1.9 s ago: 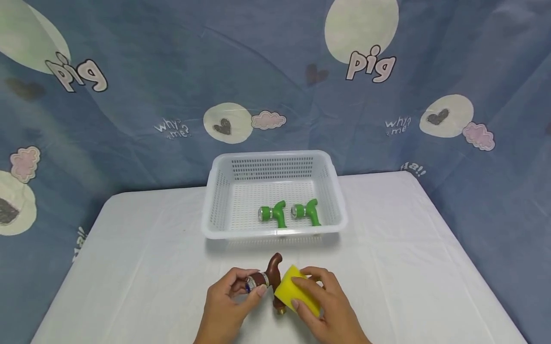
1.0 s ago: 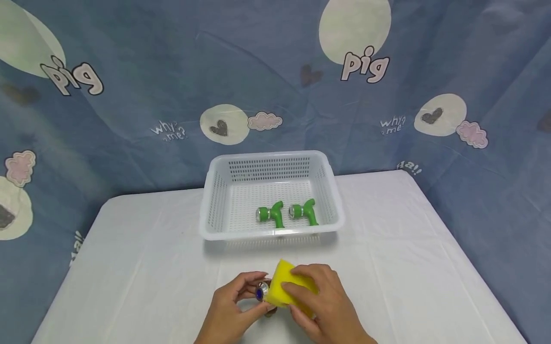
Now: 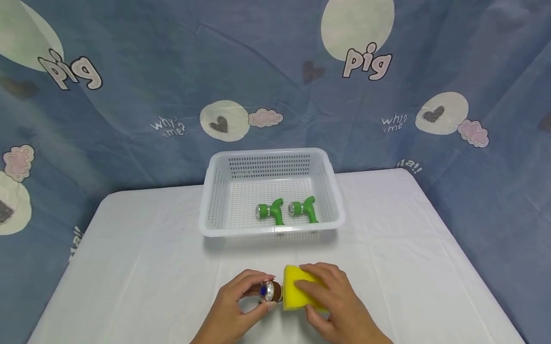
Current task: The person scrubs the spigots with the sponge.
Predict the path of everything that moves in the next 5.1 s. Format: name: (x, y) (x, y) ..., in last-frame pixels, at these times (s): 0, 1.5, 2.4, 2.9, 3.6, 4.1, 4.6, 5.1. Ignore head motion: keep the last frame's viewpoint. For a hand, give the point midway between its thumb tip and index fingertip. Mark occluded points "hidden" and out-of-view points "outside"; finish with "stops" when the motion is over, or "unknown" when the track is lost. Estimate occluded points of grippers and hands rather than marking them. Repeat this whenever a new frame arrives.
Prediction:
brown spigot: (275, 291) (274, 295) (282, 303) (277, 301) (283, 294) (277, 285) (277, 276) (267, 271)
yellow sponge: (303, 288) (298, 286) (302, 285) (300, 291) (311, 285) (307, 300) (308, 285) (300, 299)
left hand: (266, 287) (269, 294) (272, 299) (271, 300) (258, 289) (250, 283) (248, 281) (239, 275)
right hand: (292, 293) (288, 291) (290, 284) (288, 290) (299, 277) (293, 287) (299, 276) (290, 293)

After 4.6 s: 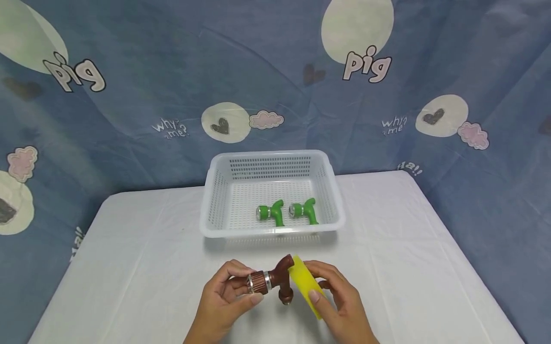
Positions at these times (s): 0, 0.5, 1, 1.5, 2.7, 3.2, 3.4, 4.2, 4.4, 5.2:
brown spigot: (277, 277) (267, 272) (257, 262) (259, 262) (264, 263) (257, 262) (262, 265) (260, 261) (260, 261) (238, 203)
yellow sponge: (307, 286) (300, 300) (299, 303) (297, 299) (288, 291) (288, 301) (283, 292) (266, 317) (275, 319) (294, 319)
left hand: (248, 282) (239, 276) (229, 270) (231, 269) (241, 269) (236, 269) (241, 270) (238, 267) (238, 268) (212, 201)
right hand: (299, 277) (290, 294) (288, 296) (289, 293) (275, 292) (272, 300) (268, 294) (251, 321) (261, 320) (282, 318)

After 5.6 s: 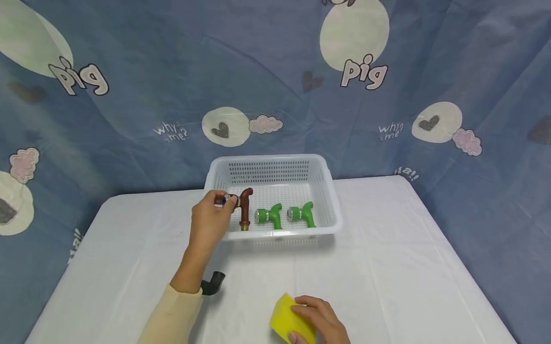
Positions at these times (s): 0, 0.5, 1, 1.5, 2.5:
brown spigot: (243, 203) (245, 212) stops
yellow sponge: (293, 320) (295, 315) (297, 318) (300, 318) (366, 287)
left hand: (224, 195) (229, 205) (229, 210) (228, 212) (214, 224)
right hand: (280, 318) (284, 311) (285, 311) (289, 311) (356, 289)

